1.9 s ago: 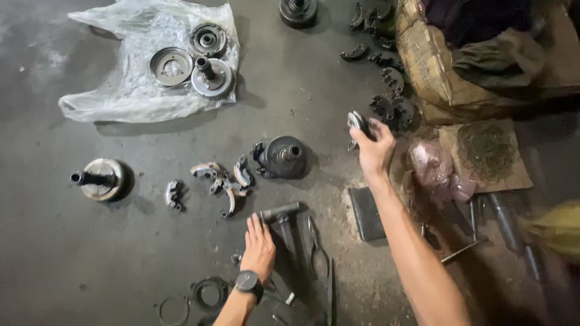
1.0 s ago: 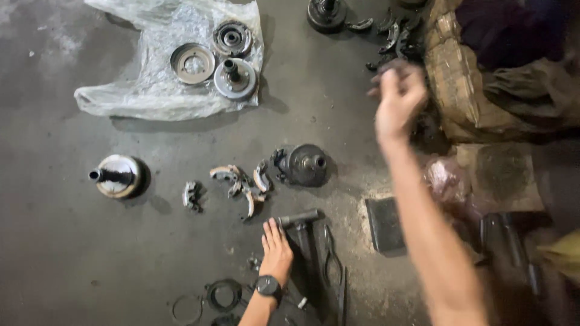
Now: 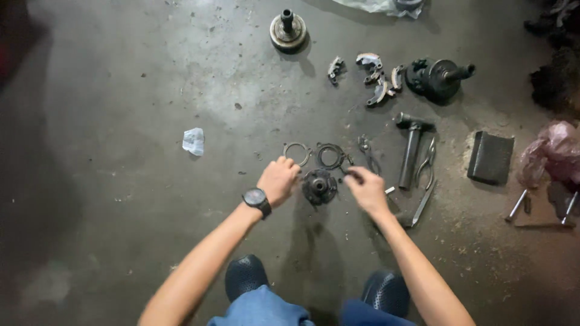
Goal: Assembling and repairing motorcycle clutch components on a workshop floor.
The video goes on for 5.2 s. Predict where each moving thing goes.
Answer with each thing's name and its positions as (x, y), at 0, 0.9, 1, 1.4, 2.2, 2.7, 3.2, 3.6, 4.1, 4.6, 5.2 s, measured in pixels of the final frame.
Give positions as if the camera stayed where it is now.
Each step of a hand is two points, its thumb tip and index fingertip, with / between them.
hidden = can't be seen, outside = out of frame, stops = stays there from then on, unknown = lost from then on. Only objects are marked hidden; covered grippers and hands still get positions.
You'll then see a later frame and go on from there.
curved metal clutch shoe: (397, 77) (397, 77) (397, 77) (397, 77) (396, 81) (398, 85) (406, 88) (347, 191) (339, 206) (328, 208) (331, 212)
left hand: (295, 182)/(295, 175) (316, 201)/(313, 196) (315, 201)/(312, 196) (310, 193)/(310, 188) (312, 201)/(313, 193) (309, 198)/(312, 191) (308, 200)/(310, 195) (314, 196)/(313, 189) (316, 203)/(316, 199) (313, 194)/(314, 185) (317, 196)/(314, 189)
right hand: (348, 177)/(349, 168) (323, 189)/(331, 187) (325, 186)/(331, 185) (388, 135)/(390, 131) (394, 85)/(405, 83) (421, 100)/(424, 94) (411, 98)/(407, 94) (338, 202)/(342, 175) (334, 213)/(338, 192) (325, 214)/(328, 196) (333, 221)/(336, 206)

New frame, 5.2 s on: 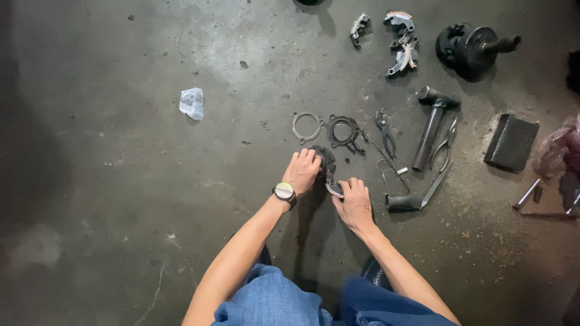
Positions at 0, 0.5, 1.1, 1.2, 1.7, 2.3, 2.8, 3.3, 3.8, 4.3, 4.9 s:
curved metal clutch shoe: (333, 189) hidden hidden hidden hidden hidden hidden (286, 161) (290, 153) stops
curved metal clutch shoe: (359, 28) (359, 28) (359, 28) (359, 28) (351, 67) (341, 201) (323, 192) (319, 192) (315, 192) stops
curved metal clutch shoe: (400, 19) (400, 19) (400, 19) (400, 19) (400, 19) (400, 19) (400, 19) (400, 19) (400, 19) (403, 28) (376, 133)
left hand: (319, 170)/(316, 163) (319, 182)/(319, 163) (311, 169)/(314, 158) (313, 170)/(314, 161) (317, 175)/(320, 161) (312, 168)/(309, 162) (313, 169)/(311, 163) (313, 174)/(313, 167) (309, 174)/(310, 165) (307, 173)/(311, 162) (312, 168)/(314, 164)
right hand: (334, 197)/(339, 182) (325, 199)/(321, 183) (373, 59)/(389, 53) (362, 35)/(380, 32) (346, 85)/(350, 58) (345, 197)/(346, 198) (320, 198)/(323, 175) (326, 199)/(320, 179) (412, 54)/(425, 39) (398, 37)/(414, 31) (381, 143)/(376, 123)

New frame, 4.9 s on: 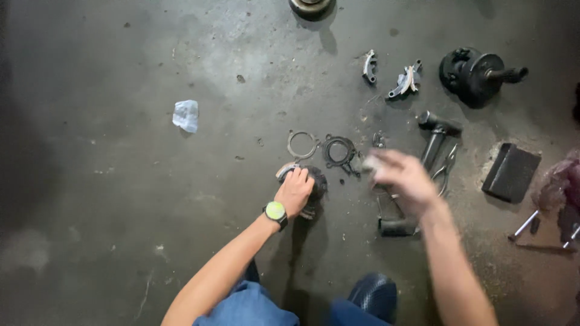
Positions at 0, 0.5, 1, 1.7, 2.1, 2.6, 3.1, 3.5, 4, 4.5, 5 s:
curved metal clutch shoe: (307, 213) (301, 220) (302, 219) (305, 217) (305, 218) (304, 218) (309, 217) (310, 214) (342, 200) (334, 199) (334, 197)
curved metal clutch shoe: (372, 165) (341, 208) (323, 202) (335, 204) (330, 204) (331, 204) (327, 179) (331, 177) hidden hidden hidden
left hand: (305, 189)/(308, 185) (308, 195)/(308, 189) (309, 195)/(309, 185) (312, 194)/(312, 186) (312, 193)/(313, 186) (312, 192)/(312, 186) (311, 193)/(314, 187) (319, 181)/(330, 164) (314, 192)/(308, 162) stops
right hand: (376, 174)/(372, 151) (335, 213)/(340, 196) (323, 209)/(325, 192) (343, 171)/(347, 165) (322, 180)/(324, 173) (322, 180)/(322, 173) (384, 170)/(396, 156) (377, 173)/(381, 165) (363, 167)/(368, 161) (328, 182)/(329, 176) (329, 184)/(329, 176)

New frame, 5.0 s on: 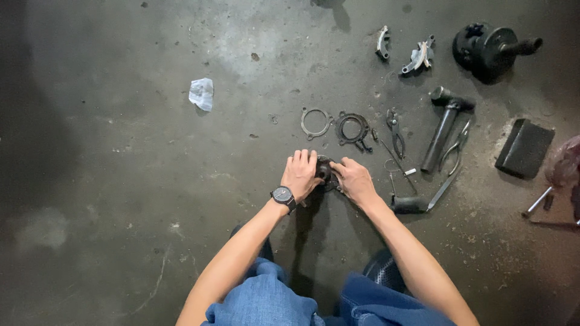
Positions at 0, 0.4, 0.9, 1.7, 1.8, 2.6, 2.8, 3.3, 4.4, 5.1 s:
dark round clutch hub plate: (324, 173) (323, 172) (326, 174) (327, 168) (328, 167) (329, 167) (330, 166) (335, 170) (354, 181) (352, 186)
curved metal clutch shoe: hidden hidden (307, 205) (347, 193) (347, 193) (345, 193) (347, 192) (353, 169) (359, 171) (365, 181)
curved metal clutch shoe: (339, 186) (340, 171) (340, 170) (323, 148) (323, 147) (323, 149) (324, 148) (328, 152) hidden hidden
left hand: (320, 181)/(313, 152) (320, 181)/(313, 152) (325, 184)/(313, 157) (321, 189)/(320, 147) (322, 189)/(320, 147) (318, 178)/(320, 148) (316, 174)/(321, 147) (333, 195)/(334, 148) (359, 222)/(355, 149) (361, 227)/(355, 139)
right hand: (334, 173)/(333, 165) (373, 161)/(384, 149) (365, 164)/(372, 143) (372, 149)/(374, 144) (366, 153)/(370, 148) (339, 170)/(349, 151) (354, 195)/(359, 156) (359, 165)/(359, 158) (359, 212)/(365, 157) (370, 211)/(360, 146)

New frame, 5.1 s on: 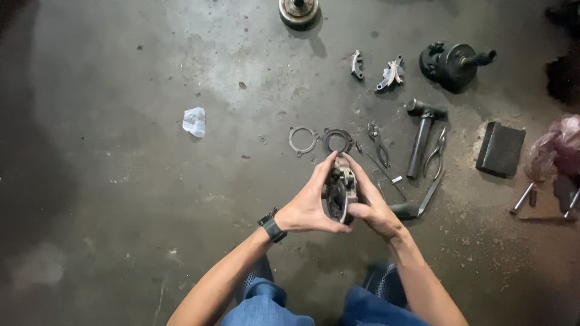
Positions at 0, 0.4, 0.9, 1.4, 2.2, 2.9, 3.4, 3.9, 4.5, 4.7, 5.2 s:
dark round clutch hub plate: (338, 194) (339, 190) (339, 197) (340, 187) (322, 181) (310, 184) stops
curved metal clutch shoe: (346, 186) (339, 177) (342, 184) (347, 196) hidden hidden (319, 174) stops
dark-handled pliers: (378, 144) (378, 144) (378, 144) (378, 144) (378, 144) (378, 144) (366, 136) (433, 151) (319, 195) stops
small dark spring: (359, 147) (359, 147) (359, 147) (359, 147) (359, 147) (339, 172) (306, 165) (301, 161) (310, 169) (310, 171) (313, 181)
left hand: (347, 229)/(335, 150) (342, 224)/(336, 158) (345, 230)/(340, 165) (349, 220)/(337, 147) (317, 208)/(328, 165) (326, 173)/(326, 162) (303, 172)/(306, 165) (297, 166)/(302, 157) (301, 173)/(306, 166) (305, 178)/(310, 169) (308, 185)/(311, 177)
right hand: (351, 211)/(342, 157) (343, 217)/(341, 161) (350, 217)/(345, 162) (355, 208)/(343, 155) (359, 171)/(373, 150) (342, 172)/(341, 170) (364, 140)/(376, 126) (415, 146)/(411, 145) (322, 206)/(324, 213) (322, 203)/(324, 210) (324, 204)/(328, 209)

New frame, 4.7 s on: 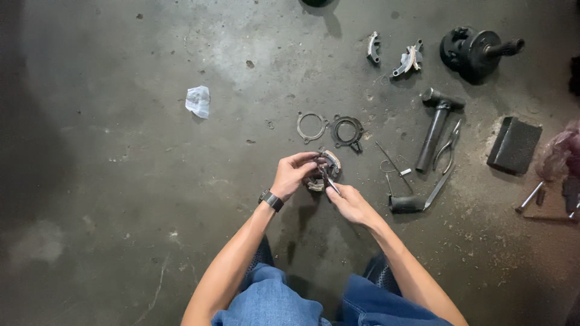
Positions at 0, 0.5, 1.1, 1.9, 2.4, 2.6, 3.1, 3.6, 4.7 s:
left hand: (313, 164)/(319, 154) (315, 171)/(320, 162) (318, 171)/(322, 163) (316, 170)/(325, 162) (310, 156)/(315, 144) (307, 158)/(308, 149) (282, 148)/(280, 144) (310, 176)/(313, 169) (319, 175)/(323, 165)

